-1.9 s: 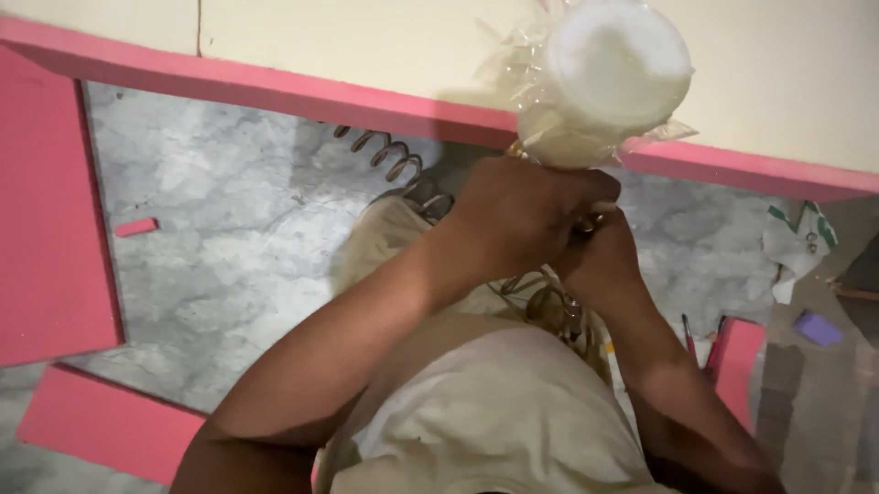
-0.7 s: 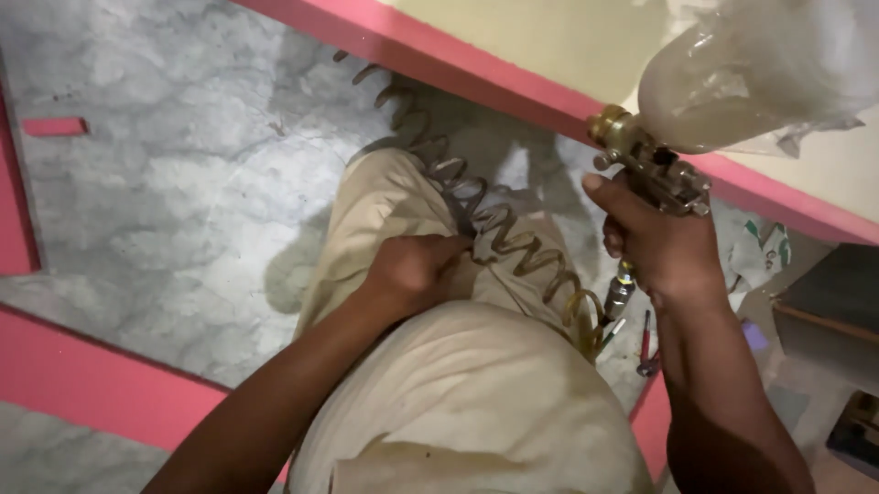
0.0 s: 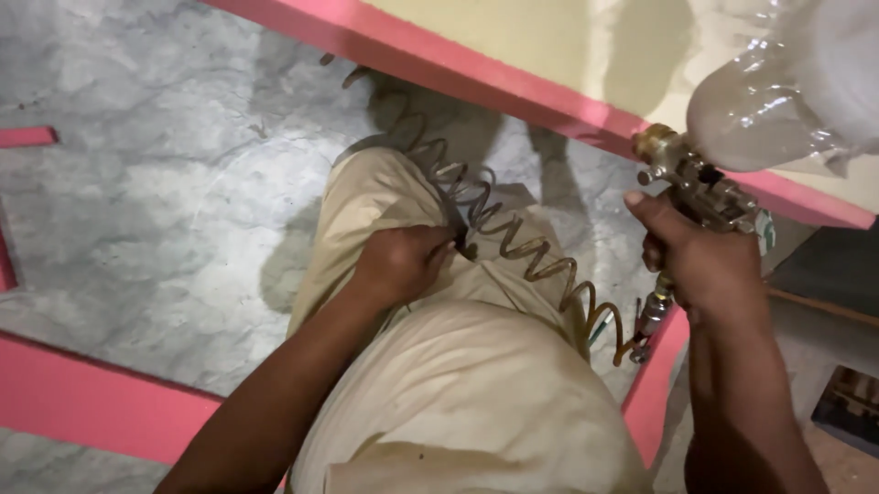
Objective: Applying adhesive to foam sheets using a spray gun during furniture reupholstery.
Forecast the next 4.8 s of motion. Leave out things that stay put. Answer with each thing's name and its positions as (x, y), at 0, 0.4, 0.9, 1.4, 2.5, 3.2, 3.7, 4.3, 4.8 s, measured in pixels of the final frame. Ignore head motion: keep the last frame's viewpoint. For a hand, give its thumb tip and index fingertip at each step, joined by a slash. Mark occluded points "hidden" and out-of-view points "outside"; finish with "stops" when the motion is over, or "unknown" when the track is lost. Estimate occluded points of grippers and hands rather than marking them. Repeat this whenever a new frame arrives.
spray gun with plastic cup: (714, 154) (649, 134) (581, 98) (516, 53) outside outside outside outside outside
coiled air hose: (501, 226) (473, 218) (443, 215) (413, 210) (381, 196) (295, 169) (292, 164) (276, 166) (333, 209)
left hand: (451, 250)/(454, 234) (449, 249)/(452, 235) (445, 252)/(449, 236) (441, 250)/(447, 234) (439, 242)/(448, 225) (447, 239)/(449, 231) (446, 235)/(448, 231) (445, 237)/(451, 227) (306, 242)/(308, 226)
right hand: (629, 197)/(641, 173) (571, 182)/(574, 129) (510, 160)/(510, 96) (453, 132)/(459, 98) (379, 95)/(376, 56) (217, 17)/outside (228, 3)/outside outside (460, 75)/(475, 17)

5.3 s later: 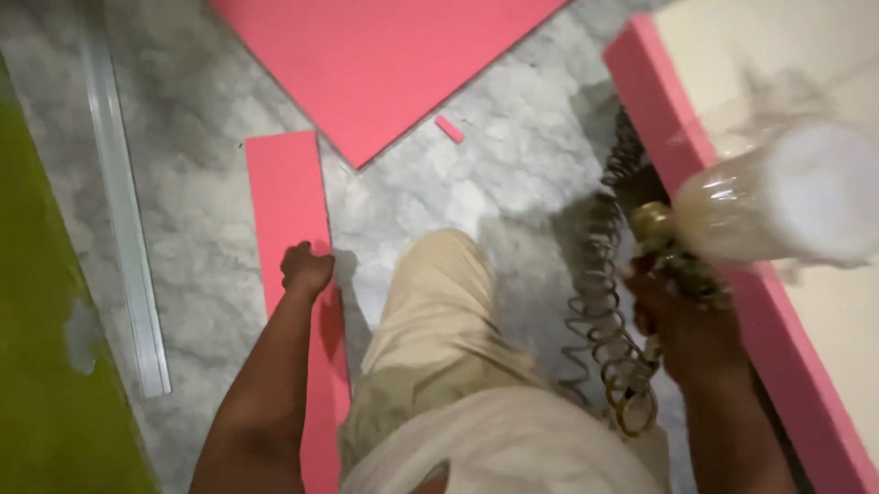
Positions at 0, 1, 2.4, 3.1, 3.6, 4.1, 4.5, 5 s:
spray gun with plastic cup: (689, 233) (501, 102) (615, 83) (653, 61) (668, 76) (771, 19) (654, 74) (775, 101)
long pink foam strip: (305, 295) (247, 225) (238, 178) (253, 194) (288, 194) (288, 183) (309, 165) (434, 53)
coiled air hose: (602, 268) (585, 112) (656, 122) (696, 97) (717, 96) (632, 157) (577, 178) (643, 111)
left hand: (331, 258)/(306, 244) (307, 163)/(243, 182) (314, 143)/(238, 190) (329, 158)/(258, 205) (333, 169)/(268, 218) (335, 168)/(272, 221) (339, 165)/(277, 220) (419, 140)/(382, 128)
right hand: (635, 270)/(648, 257) (474, 152)/(471, 132) (568, 137)/(575, 126) (598, 107)/(612, 100) (613, 117)/(623, 122) (679, 68)/(691, 74) (604, 102)/(603, 95) (722, 141)/(672, 113)

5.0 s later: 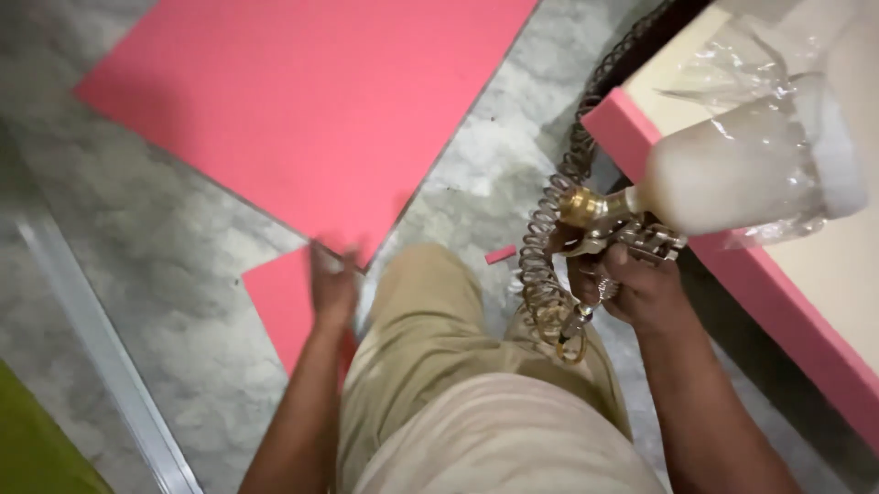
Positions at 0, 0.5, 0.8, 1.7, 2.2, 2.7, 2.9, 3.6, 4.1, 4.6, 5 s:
spray gun with plastic cup: (648, 206) (714, 279) (711, 285) (814, 302) outside outside outside outside outside outside (801, 270)
coiled air hose: (547, 226) (590, 356) (603, 336) (618, 356) (596, 214) (581, 239) (584, 369) (596, 382) (582, 380) (599, 394) (566, 377)
left hand: (357, 250)/(318, 244) (693, 332)/(641, 281) (682, 243)/(638, 264) (732, 344)/(748, 271) (794, 365)/(857, 284) (854, 358)/outside (824, 358)/outside (815, 350)/(839, 293) (776, 404)/(851, 329) (779, 416)/(870, 343) (812, 416)/(821, 247)
right hand: (617, 250)/(571, 219) (682, 332)/(634, 301) (649, 313)/(643, 284) (757, 345)/(696, 318) (825, 349)/(756, 281) outside/(829, 289) outside/(813, 272) outside/(796, 286) (857, 336)/(787, 295) outside/(793, 317) (773, 318)/(723, 293)

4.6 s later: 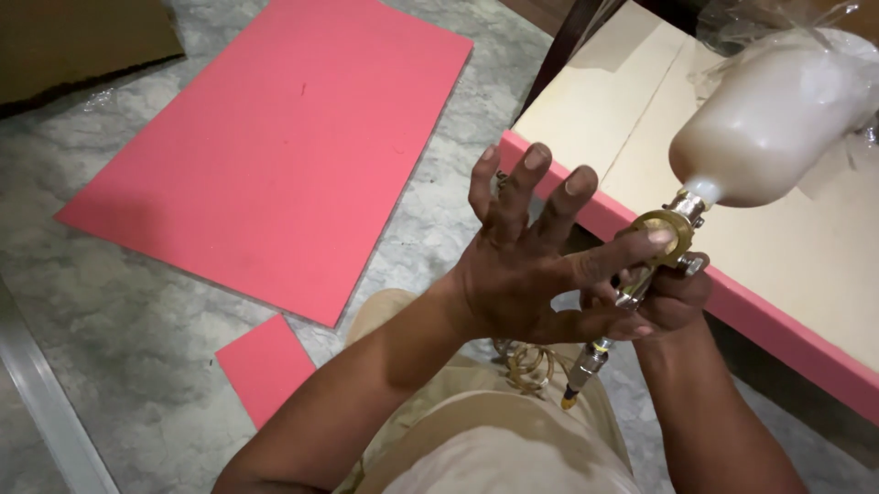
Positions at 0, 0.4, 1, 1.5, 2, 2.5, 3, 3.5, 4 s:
spray gun with plastic cup: (698, 196) (656, 220) (713, 221) (727, 303) (714, 276) (706, 253) (697, 246) (676, 215) (642, 213)
coiled air hose: (525, 364) (514, 371) (510, 297) (527, 276) (550, 274) (504, 245) (490, 245) (474, 252) (461, 245)
left hand: (637, 323)/(657, 242) (643, 308)/(556, 175) (560, 213)/(547, 144) (597, 173)/(583, 141) (604, 215)/(587, 168) (666, 280)/(660, 242) (660, 304)/(661, 238) (649, 273)/(624, 223) (617, 261)/(594, 217)
right hand: (702, 256)/(636, 249) (652, 264)/(611, 256) (699, 285)/(639, 280) (710, 347)/(655, 322) (692, 310)/(638, 285) (685, 305)/(634, 263) (677, 297)/(632, 269) (694, 271)/(625, 248) (662, 260)/(587, 244)

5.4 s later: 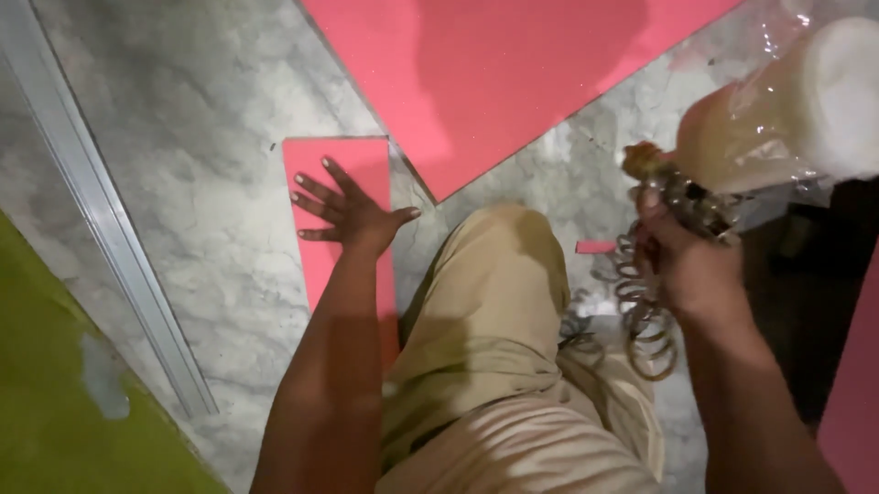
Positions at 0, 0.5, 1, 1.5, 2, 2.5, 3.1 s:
spray gun with plastic cup: (694, 178) (671, 184) (641, 189) (652, 161) (616, 160) (626, 178) (686, 187)
long pink foam strip: (360, 295) (357, 301) (362, 301) (354, 290) (346, 289) (305, 301) (244, 353)
coiled air hose: (635, 288) (638, 314) (773, 177) (747, 182) (732, 197) (741, 201) (808, 220)
left hand: (418, 212)/(317, 164) (419, 212)/(318, 164) (423, 213)/(320, 166) (427, 213)/(328, 164) (429, 213)/(335, 163) (346, 198)/(278, 168) (286, 167)/(224, 128)
right hand: (645, 191)/(642, 187) (621, 202)/(626, 200) (602, 213)/(600, 205) (602, 181)/(603, 173) (574, 188)/(583, 206) (577, 198)/(580, 200) (626, 205)/(629, 212)

